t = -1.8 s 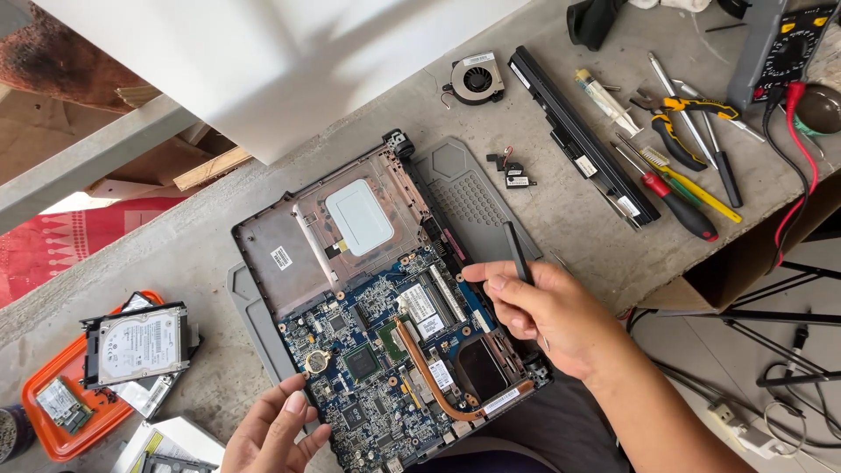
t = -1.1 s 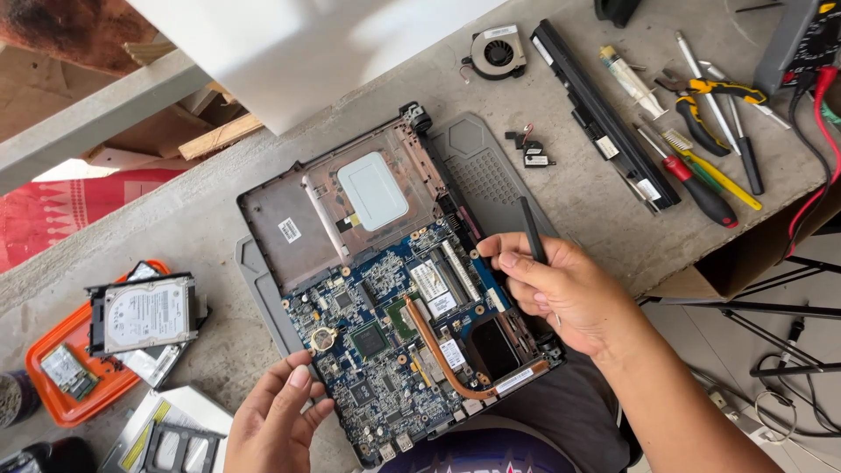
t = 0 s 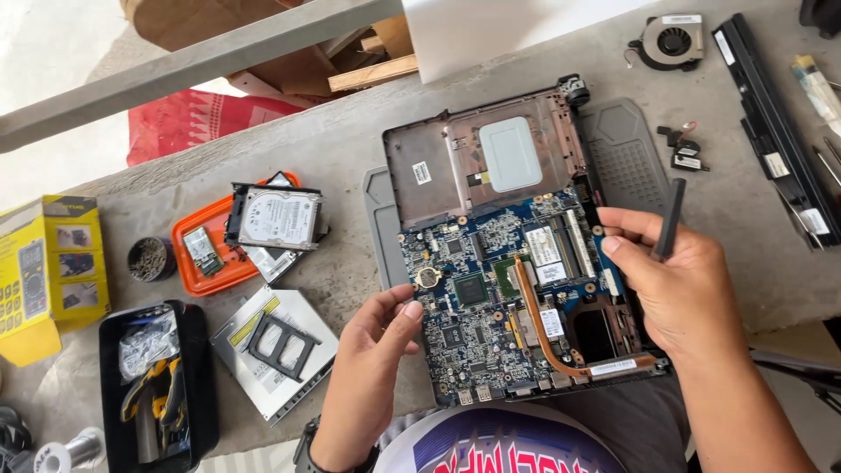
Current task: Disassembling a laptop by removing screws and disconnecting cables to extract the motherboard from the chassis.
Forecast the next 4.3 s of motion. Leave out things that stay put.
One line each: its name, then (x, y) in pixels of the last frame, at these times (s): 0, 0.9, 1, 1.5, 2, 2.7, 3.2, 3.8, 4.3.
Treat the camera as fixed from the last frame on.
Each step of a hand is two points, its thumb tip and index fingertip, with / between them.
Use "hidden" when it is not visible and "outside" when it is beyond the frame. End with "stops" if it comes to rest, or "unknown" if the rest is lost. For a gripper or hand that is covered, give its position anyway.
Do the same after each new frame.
slim black screwdriver: (668, 229) (680, 232) (677, 234) (691, 237) stops
left hand: (415, 307)/(417, 287) (416, 320)/(420, 288) (418, 331)/(421, 288) (421, 347)/(422, 286) stops
right hand: (604, 241)/(602, 214) (620, 243)/(616, 213) (618, 246)/(614, 213) (617, 251)/(626, 215) (615, 244)/(622, 219) (616, 248)/(620, 220) (618, 247)/(622, 216) (616, 247)/(619, 220) (614, 249)/(617, 222)

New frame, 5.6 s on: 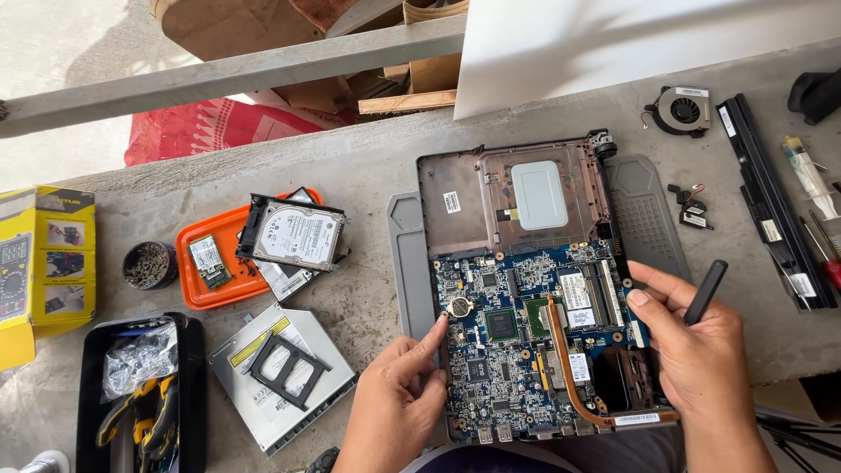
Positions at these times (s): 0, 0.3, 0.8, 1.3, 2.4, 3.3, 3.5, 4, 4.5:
slim black screwdriver: (704, 294) (708, 299) (708, 298) (706, 296) (690, 295) (664, 282) (668, 287) (677, 288) (688, 295)
left hand: (438, 377)/(449, 321) (439, 375)/(448, 320) (440, 374)/(448, 321) (438, 374)/(449, 322) (439, 374)/(448, 319) (436, 372)/(429, 313) (434, 372)/(429, 313) (439, 374)/(436, 315) (438, 376)/(438, 318)
right hand: (635, 294)/(636, 265) (636, 296)/(639, 265) (636, 296)/(638, 265) (634, 294)/(636, 265) (630, 295)/(628, 271) (623, 283)/(613, 259) (627, 287)/(616, 261) (627, 289)/(619, 265) (628, 291)/(624, 267)

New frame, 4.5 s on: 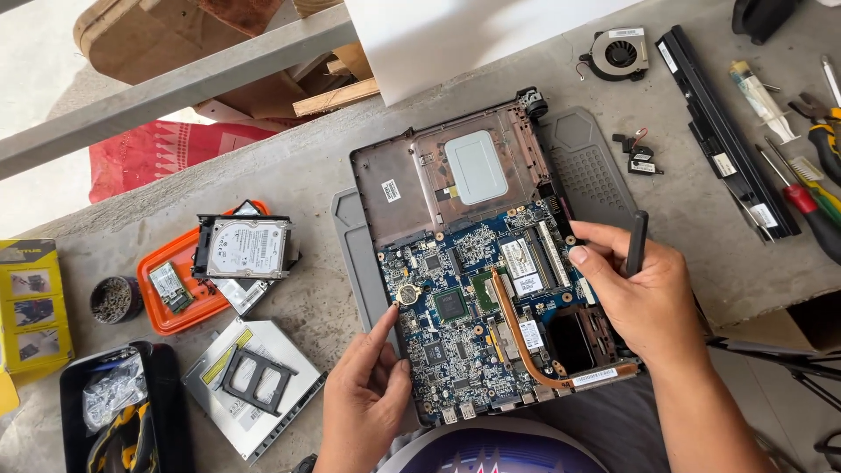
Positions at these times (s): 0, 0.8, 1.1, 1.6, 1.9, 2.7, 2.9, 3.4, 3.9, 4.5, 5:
left hand: (403, 365)/(395, 308) (459, 339)/(452, 338) (452, 331)/(443, 335) (412, 377)/(391, 338) (451, 431)/(402, 348) (434, 425)/(404, 358) (432, 425)/(405, 359) (433, 419)/(405, 349) (434, 419)/(406, 345) stops

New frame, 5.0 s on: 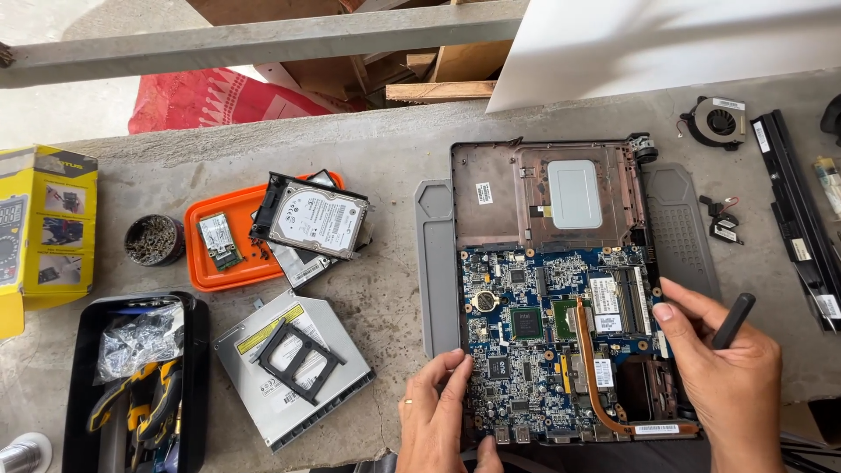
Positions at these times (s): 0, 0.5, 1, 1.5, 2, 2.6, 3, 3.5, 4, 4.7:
left hand: (487, 451)/(472, 357) (487, 447)/(471, 356) (488, 446)/(469, 356) (476, 371)/(497, 344) (476, 348)/(495, 330) (502, 331)/(499, 327) (498, 329)/(505, 325) (455, 356)/(461, 319) (468, 378)/(470, 358) (470, 375)/(470, 360)
right hand: (664, 308)/(669, 284) (657, 314)/(664, 290) (698, 294)/(682, 282) (681, 307)/(665, 291) (682, 307)/(657, 294) (688, 307)/(665, 296) (689, 309)/(666, 299) (690, 309)/(666, 297) (678, 308)/(658, 294) (677, 306)/(657, 292)

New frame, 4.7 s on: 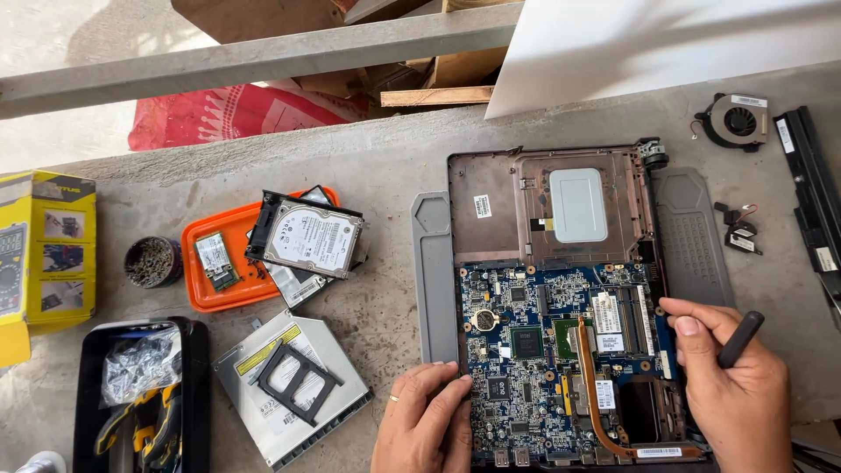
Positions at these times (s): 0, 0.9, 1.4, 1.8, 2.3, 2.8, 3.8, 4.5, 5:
slim black screwdriver: (737, 342) (762, 347) (762, 356) (764, 352) (769, 351) (774, 336) (690, 362) (713, 378) (739, 362)
left hand: (467, 398)/(468, 380) (466, 393)/(465, 378) (453, 395)/(453, 378) (453, 394)/(452, 378) (447, 395)/(443, 374) (655, 402)/(724, 312) (687, 388)/(705, 367) (685, 384)/(700, 366) (702, 393)/(740, 359)
right hand: (687, 321)/(667, 305) (709, 316)/(686, 300) (708, 334)/(681, 316) (709, 330)/(685, 314) (713, 327)/(686, 310) (730, 325)/(697, 313) (679, 381)/(682, 369) (710, 386)/(708, 365) (721, 388)/(723, 350)

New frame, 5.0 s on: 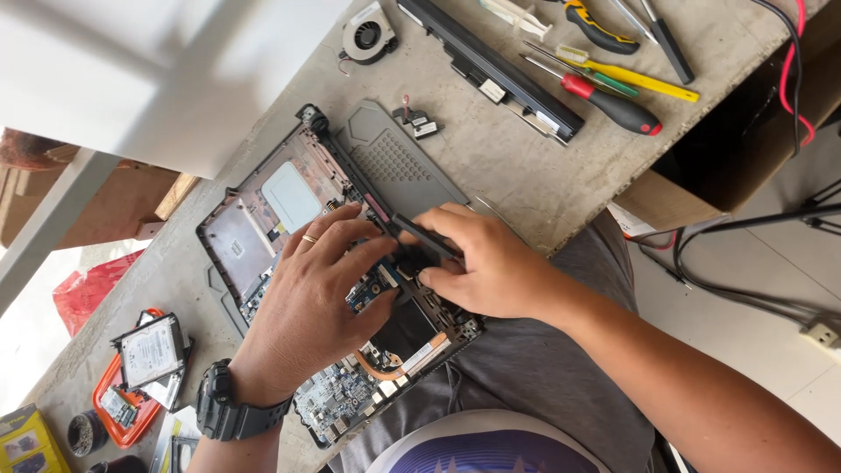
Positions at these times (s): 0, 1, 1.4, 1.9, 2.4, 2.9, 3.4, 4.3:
blue laptop motherboard with copper heat pipe: (352, 328) (368, 314) (368, 304) (361, 309) (351, 315) (356, 317) (354, 317) (318, 324)
slim black screwdriver: (428, 240) (380, 229) (389, 214) (420, 199) (418, 196) (422, 193) (412, 201) (354, 253)
left hand: (394, 292)/(397, 246) (396, 299)/(325, 202) (202, 379)/(149, 345) (269, 451)/(252, 418) (258, 458)/(244, 430) outside/(246, 430) outside/(250, 425) outside/(212, 420)
right hand: (428, 272)/(404, 241) (355, 245)/(385, 258) (377, 235)/(384, 239) (403, 215)/(406, 206) (401, 211)/(408, 202) (408, 211)/(413, 203) (396, 219)/(399, 211) (335, 279)/(332, 253)

